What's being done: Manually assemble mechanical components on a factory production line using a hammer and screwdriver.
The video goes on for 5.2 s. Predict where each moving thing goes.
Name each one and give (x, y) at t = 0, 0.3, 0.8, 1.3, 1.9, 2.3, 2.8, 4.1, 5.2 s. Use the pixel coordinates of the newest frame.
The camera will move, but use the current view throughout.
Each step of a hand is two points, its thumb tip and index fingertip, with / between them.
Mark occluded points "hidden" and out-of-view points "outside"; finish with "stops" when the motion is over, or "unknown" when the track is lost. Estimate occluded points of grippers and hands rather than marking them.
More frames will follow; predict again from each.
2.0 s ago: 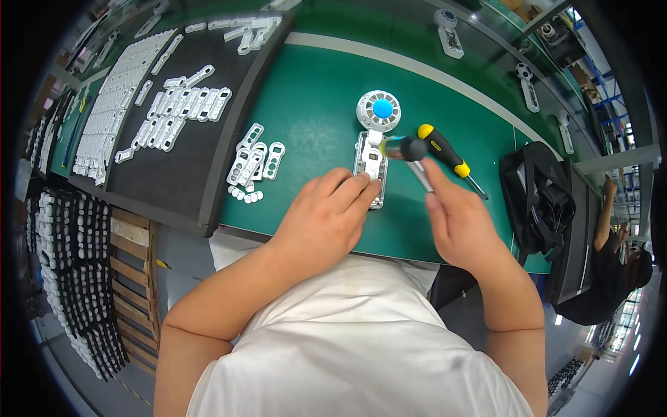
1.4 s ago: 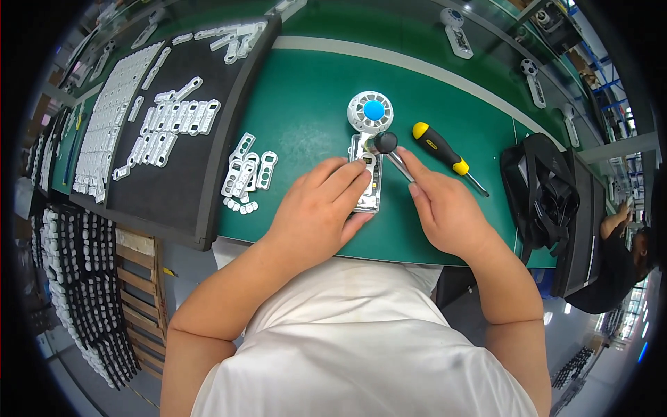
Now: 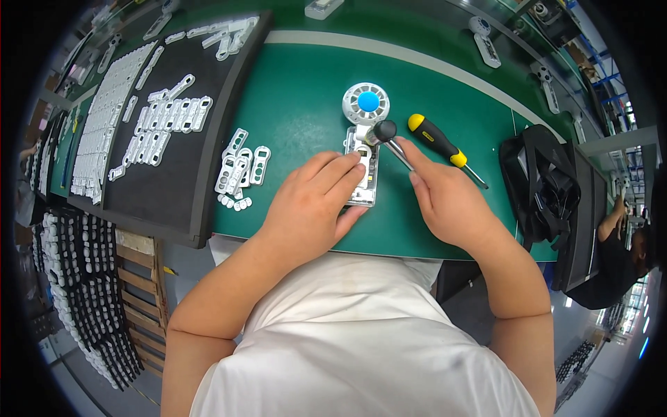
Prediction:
small mallet with black grip: (411, 167) (447, 174) (473, 123) stops
yellow and black screwdriver: (445, 147) (445, 147) (445, 147) (441, 140) (532, 139) (555, 152) (537, 141) (346, 270) (326, 265)
white handheld fan with blue hub: (364, 139) (366, 138) (366, 138) (360, 137) (355, 137) (362, 137) (371, 181) (358, 195) (358, 195)
left hand: (358, 210)/(364, 169) (361, 210)/(370, 168) (358, 209)/(364, 166) (355, 209)/(357, 169) (346, 213)/(352, 168) (332, 174)/(374, 148) (373, 202)/(382, 155) (339, 234)/(344, 195) (328, 227)/(345, 196)
right hand: (418, 179)/(404, 137) (428, 180)/(421, 131) (470, 128)/(466, 98) (429, 136)/(430, 105) (535, 118)/(492, 87) (534, 116)/(492, 100) (537, 118)/(491, 107) (306, 334)/(331, 302) (281, 323)/(313, 290)

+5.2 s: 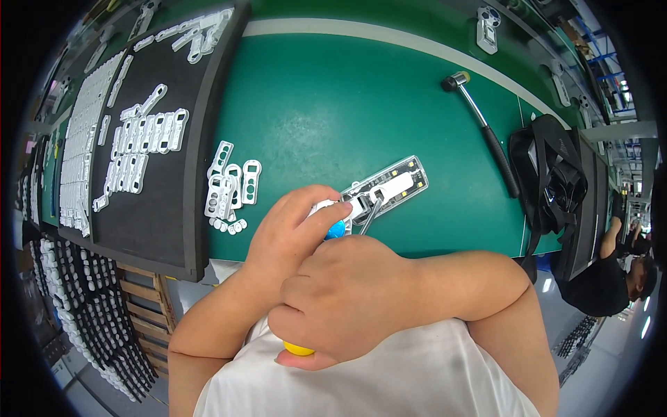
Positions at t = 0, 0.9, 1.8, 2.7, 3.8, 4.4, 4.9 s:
yellow and black screwdriver: (333, 287) (331, 285) (329, 284) (326, 277) (424, 154) (444, 128) (444, 128)
white handheld fan with blue hub: (361, 205) (359, 205) hidden (359, 204) (359, 207) (387, 158) (465, 71)
right hand: (294, 352)/(323, 319) (288, 353)/(320, 318) (287, 353)/(319, 318) (277, 353)/(300, 316) (388, 148)/(407, 136) (410, 214)/(365, 156) (456, 114)/(426, 74)

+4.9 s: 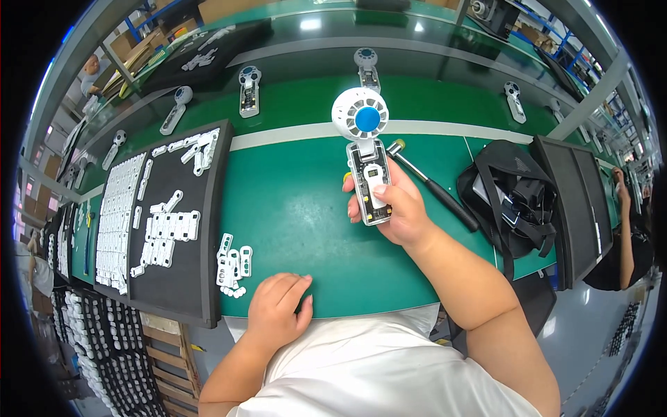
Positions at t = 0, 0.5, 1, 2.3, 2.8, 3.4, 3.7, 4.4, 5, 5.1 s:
white handheld fan with blue hub: (366, 152) (364, 154) (370, 151) (404, 110) stops
white handheld fan with blue hub: (367, 69) (367, 69) (367, 69) (431, 58) (328, 229) (301, 232) (301, 232) (319, 219) stops
white plastic cover plate: hidden hidden hidden hidden (165, 252) (316, 279) (336, 263) (357, 239) (352, 225) (339, 231)
left hand: (305, 299)/(308, 280) (306, 297)/(309, 282) (308, 298)/(311, 284) (326, 299)/(324, 288) (175, 253)/(172, 251) (296, 288)/(292, 285) (324, 275)/(319, 267) (338, 273)/(324, 227) stops
right hand: (376, 185)/(355, 159) (373, 186)/(351, 161) (379, 184)/(361, 156) (440, 67)/(439, 58) (342, 276)/(333, 235) (335, 296)/(320, 262) (346, 274)/(327, 241) (367, 259)/(358, 231) (362, 247)/(355, 220) (351, 250)/(344, 223)

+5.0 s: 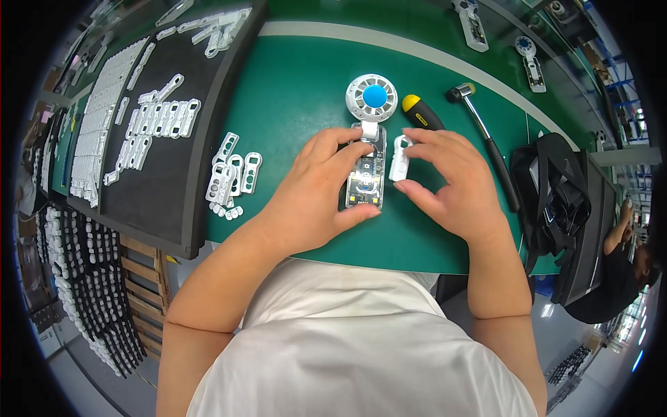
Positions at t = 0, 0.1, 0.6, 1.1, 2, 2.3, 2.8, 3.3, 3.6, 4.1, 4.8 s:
small mallet with black grip: (488, 139) (488, 139) (488, 139) (488, 139) (425, 203) (446, 199) (445, 193) (471, 223) (435, 202) (444, 195) (454, 183)
white handheld fan with blue hub: (369, 137) (366, 137) (361, 139) (370, 139) (365, 146) (365, 152) (376, 142) (371, 146) (369, 149) (373, 149) (404, 143)
white plastic cover plate: (400, 158) (384, 160) (367, 167) (366, 162) (370, 165) (367, 166) (367, 163) (369, 165) (369, 165) (370, 165) hidden
left hand: (365, 211)/(367, 148) (366, 211)/(368, 145) (367, 207)/(361, 128) (353, 222)/(370, 184) (354, 218)/(369, 190) (359, 212)/(366, 177) (363, 212)/(363, 169) (365, 210)/(359, 141) (364, 210)/(362, 148) (363, 210)/(365, 168) (293, 263)/(296, 242)
right hand: (402, 187)/(406, 153) (390, 188)/(394, 152) (377, 190)/(374, 161) (475, 139)/(488, 115) (434, 220)/(421, 172) (449, 212)/(439, 167) (450, 207)/(441, 167) (447, 237)/(444, 193) (445, 222)/(428, 178) (451, 211)/(437, 173) (349, 192)/(348, 154)

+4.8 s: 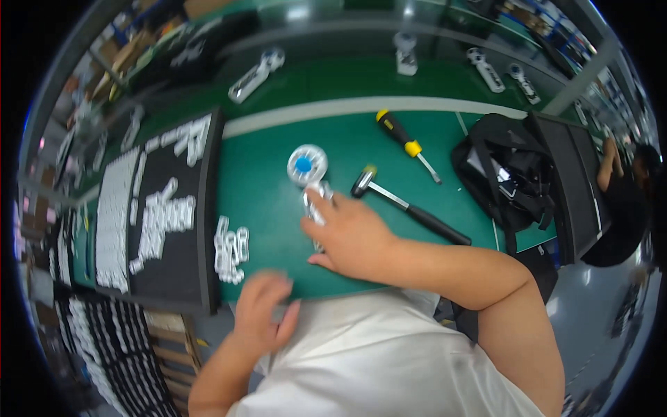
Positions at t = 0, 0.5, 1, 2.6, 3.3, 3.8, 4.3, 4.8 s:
yellow and black screwdriver: (403, 139) (403, 139) (442, 152) stops
white handheld fan with blue hub: (315, 194) (400, 53) (417, 63) stops
white handheld fan with blue hub: (405, 54) (405, 54) (405, 54) (318, 208) (323, 199) stops
white plastic cover plate: hidden hidden hidden (267, 232) (355, 230) (356, 222) (330, 219) (329, 221)
left hand: (293, 305)/(287, 287) (254, 362)/(266, 363) (258, 366)/(263, 354) (240, 224)/(255, 233) (341, 260)/(323, 210) (348, 254)/(323, 209) (350, 254)/(312, 192) (343, 263)/(315, 209)
right hand: (321, 240)/(310, 211) (377, 82)/(373, 73) (412, 124)/(421, 116) (325, 254)/(312, 219) (370, 244)/(360, 223) (369, 235)/(360, 215) (343, 238)/(333, 214) (344, 237)/(331, 214)

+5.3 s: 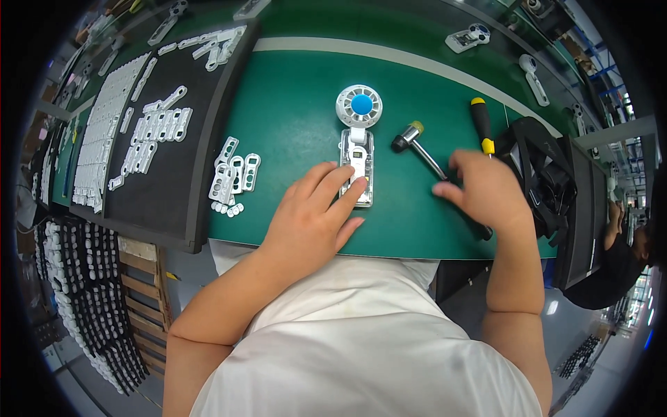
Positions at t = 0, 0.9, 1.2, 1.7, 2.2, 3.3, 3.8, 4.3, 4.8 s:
small mallet with black grip: (445, 178) (432, 196) (431, 188) (451, 169) (449, 164) (451, 172) (409, 180) (434, 173) (457, 171)
left hand: (352, 222)/(360, 183) (347, 215)/(364, 183) (352, 220)/(363, 183) (359, 214)/(357, 173) (359, 213)/(356, 171) (359, 213)/(369, 167) (361, 212)/(369, 170) (361, 213)/(370, 171) (339, 279)/(351, 201)
right hand: (445, 181)/(452, 164) (432, 207)/(414, 159) (435, 200)/(420, 153) (454, 178)/(445, 146) (433, 185)/(430, 146) (453, 181)/(451, 158) (419, 190)/(407, 158) (442, 181)/(432, 153) (366, 203)/(357, 160)

